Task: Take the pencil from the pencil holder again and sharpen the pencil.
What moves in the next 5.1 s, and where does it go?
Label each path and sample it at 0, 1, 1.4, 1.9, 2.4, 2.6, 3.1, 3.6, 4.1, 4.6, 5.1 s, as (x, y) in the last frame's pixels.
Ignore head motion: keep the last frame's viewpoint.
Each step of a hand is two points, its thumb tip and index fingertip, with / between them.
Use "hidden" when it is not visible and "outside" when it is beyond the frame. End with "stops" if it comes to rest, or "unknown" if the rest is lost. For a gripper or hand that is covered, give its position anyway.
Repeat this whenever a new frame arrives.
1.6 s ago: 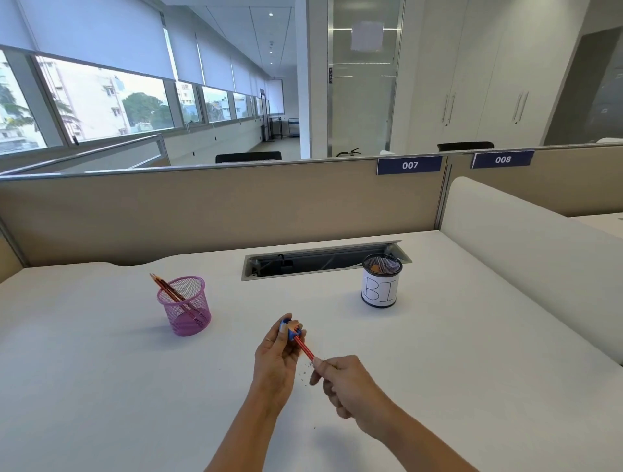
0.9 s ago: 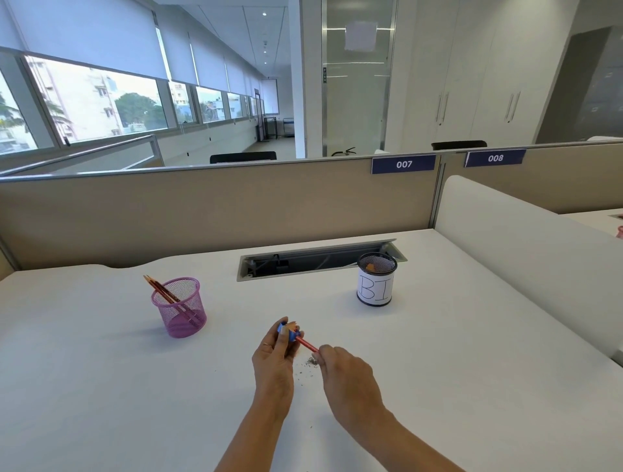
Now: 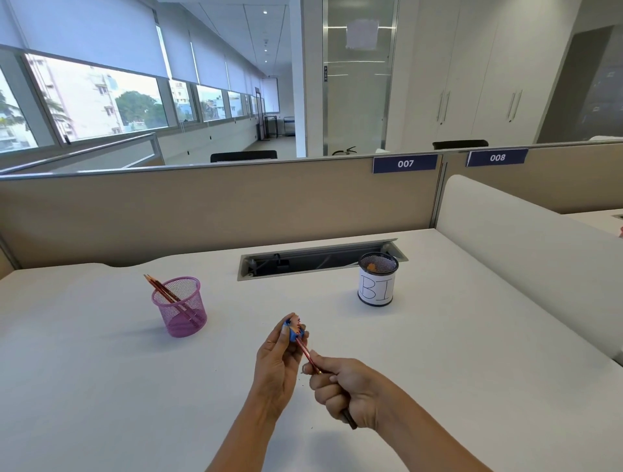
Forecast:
red pencil with black end: (315, 367) (309, 349) (317, 364) (314, 345) (312, 357) (311, 357) (312, 337) (307, 334) (310, 349) (317, 336) (305, 338)
left hand: (286, 328)/(296, 316) (283, 322)/(288, 314) (284, 321)/(295, 313) (281, 323)/(286, 310) (284, 321)/(295, 310) (281, 320)/(290, 311) (292, 316)/(292, 324) (297, 315)/(295, 309) (290, 316)/(304, 315) (287, 318)/(286, 316) (284, 316)/(290, 307)
right hand: (307, 352)/(309, 370) (309, 342)/(310, 365) (308, 348)/(298, 368) (314, 347)/(318, 361) (307, 350)/(314, 368) (307, 349)/(304, 371) (313, 337)/(320, 364) (307, 327)/(318, 362) (303, 329)/(320, 354) (312, 368)/(324, 365) (307, 334)/(309, 360)

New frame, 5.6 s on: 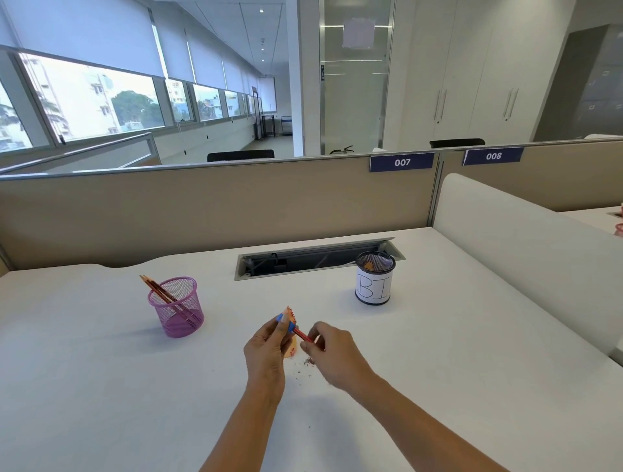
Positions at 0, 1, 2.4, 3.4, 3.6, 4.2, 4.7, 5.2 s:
red pencil with black end: (309, 340) (301, 333) (312, 362) (295, 331) (292, 331) (305, 332) (300, 333) (296, 339)
small blue pencil sharpener: (289, 325) (286, 325) (291, 320) (282, 318) (284, 318) (275, 316) (278, 319) (280, 316)
left hand: (285, 319)/(286, 315) (287, 315)/(289, 323) (283, 311)/(301, 314) (275, 313)/(279, 302) (274, 311)/(283, 302) (272, 314)/(273, 306) (273, 314)/(275, 302) (273, 308)/(283, 300)
right hand: (301, 334)/(307, 342) (308, 338)/(308, 339) (293, 323)/(308, 342) (296, 329)/(304, 353) (296, 328)/(309, 355) (303, 331)/(305, 331) (299, 323)/(302, 342) (295, 328)/(297, 349)

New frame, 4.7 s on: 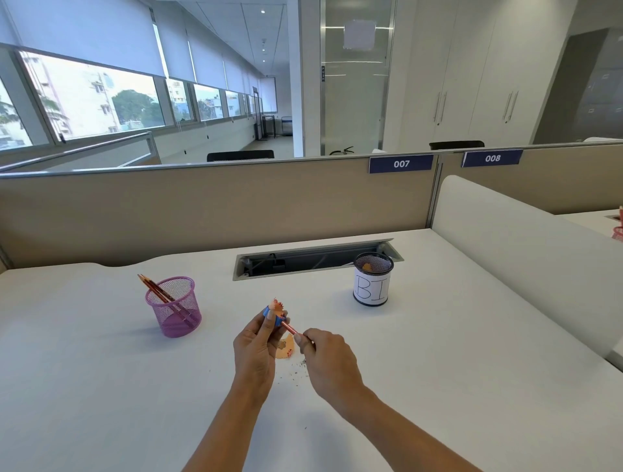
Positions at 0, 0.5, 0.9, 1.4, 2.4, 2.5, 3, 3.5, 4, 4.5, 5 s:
red pencil with black end: (297, 334) (292, 340) (298, 351) (298, 330) (302, 330) (297, 323) (293, 325) (294, 333) (299, 326) (303, 336) (311, 373)
small blue pencil sharpener: (275, 319) (277, 317) (273, 318) (267, 316) (267, 310) (267, 310) (271, 304) (275, 313) (285, 319) (293, 331) (293, 331)
left hand: (270, 314)/(273, 302) (270, 308)/(281, 301) (265, 312)/(272, 306) (267, 312)/(265, 305) (263, 307)/(265, 301) (265, 305)/(264, 300) (265, 304)/(274, 294) (269, 311)/(278, 303) (282, 310)/(284, 305) (286, 324)/(292, 314) (286, 319)/(303, 328)
right hand: (296, 324)/(299, 343) (292, 328)/(294, 349) (284, 335)/(290, 351) (294, 357)/(301, 354) (294, 326)/(295, 324) (293, 351)/(299, 345) (296, 323)/(292, 345) (298, 334)/(294, 353) (295, 335)/(302, 338) (299, 332)/(307, 363) (296, 331)/(310, 356)

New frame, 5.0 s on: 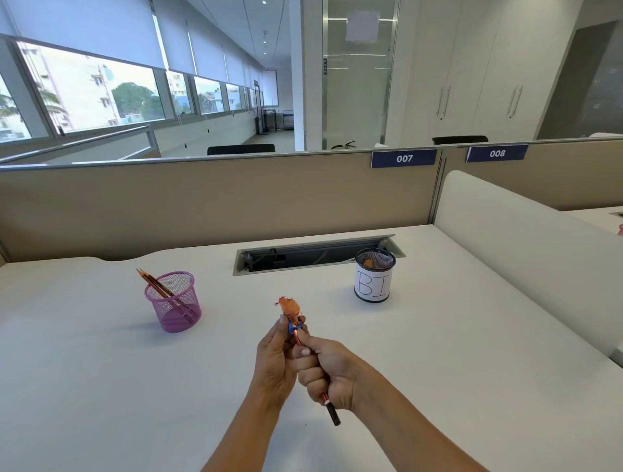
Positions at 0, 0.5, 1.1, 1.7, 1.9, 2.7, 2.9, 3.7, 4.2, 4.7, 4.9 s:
red pencil with black end: (311, 370) (315, 365) (314, 355) (312, 347) (315, 348) (310, 348) (308, 342) (311, 367) (304, 343) (306, 355) (307, 348)
small blue pencil sharpener: (293, 327) (296, 321) (288, 317) (284, 353) (285, 364) (290, 332) (291, 330) (284, 327) (282, 327) (287, 316) (285, 317)
left hand: (286, 315)/(304, 324) (287, 316)/(304, 308) (280, 315)/(291, 306) (292, 362)/(286, 346) (293, 372)/(292, 357) (285, 326)/(288, 320) (288, 326)/(288, 320) (282, 322)/(282, 318) (280, 319)/(279, 318) (282, 314)/(291, 310) (285, 313)/(285, 311)

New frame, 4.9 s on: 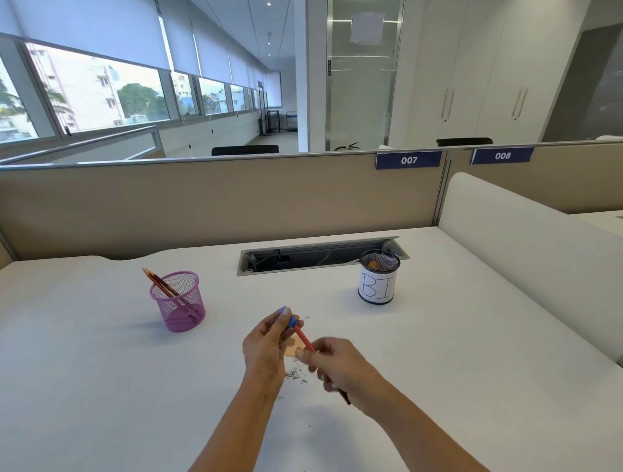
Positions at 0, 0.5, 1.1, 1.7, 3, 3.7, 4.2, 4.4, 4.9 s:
red pencil with black end: (311, 349) (313, 337) (305, 335) (306, 341) (297, 335) (304, 345) (294, 337) (292, 336) (294, 351)
small blue pencil sharpener: (290, 318) (290, 320) (293, 315) (290, 315) (284, 317) (280, 318) (279, 319) stops
left hand: (289, 313)/(290, 312) (288, 312)/(286, 310) (290, 311)/(297, 306) (285, 312)/(294, 306) (268, 294)/(284, 303) (263, 299)/(281, 304) (259, 296)/(273, 301) (263, 296)/(277, 301) (264, 293)/(282, 308)
right hand: (297, 345)/(304, 357) (314, 330)/(318, 351) (305, 336)/(306, 360) (301, 343)/(304, 357) (299, 329)/(295, 351) (297, 342)/(298, 348) (295, 333)/(293, 359) (296, 338)/(297, 363) (290, 342)/(291, 360)

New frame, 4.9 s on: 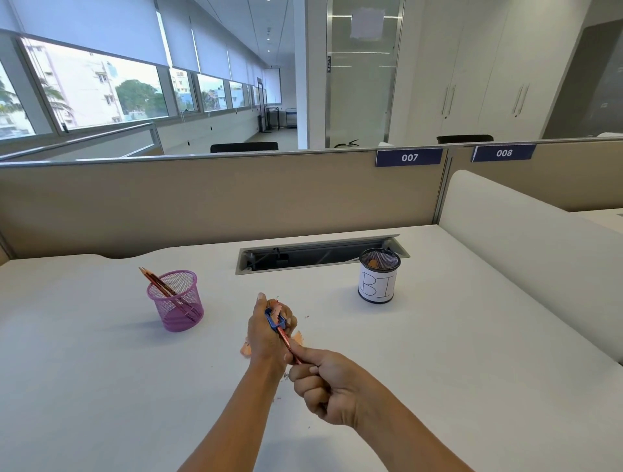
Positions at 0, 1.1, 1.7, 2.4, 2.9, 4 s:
red pencil with black end: (293, 352) (291, 338) (293, 348) (290, 344) (292, 349) (292, 339)
left hand: (263, 293)/(281, 309) (261, 296)/(279, 307) (257, 303)/(280, 314) (255, 303)/(276, 310) (266, 299)/(285, 310) (253, 302)/(276, 308)
right hand: (289, 343)/(290, 361) (294, 335)/(293, 364) (283, 353)/(289, 359) (293, 339)/(289, 362) (290, 346)/(294, 360) (295, 330)/(290, 347)

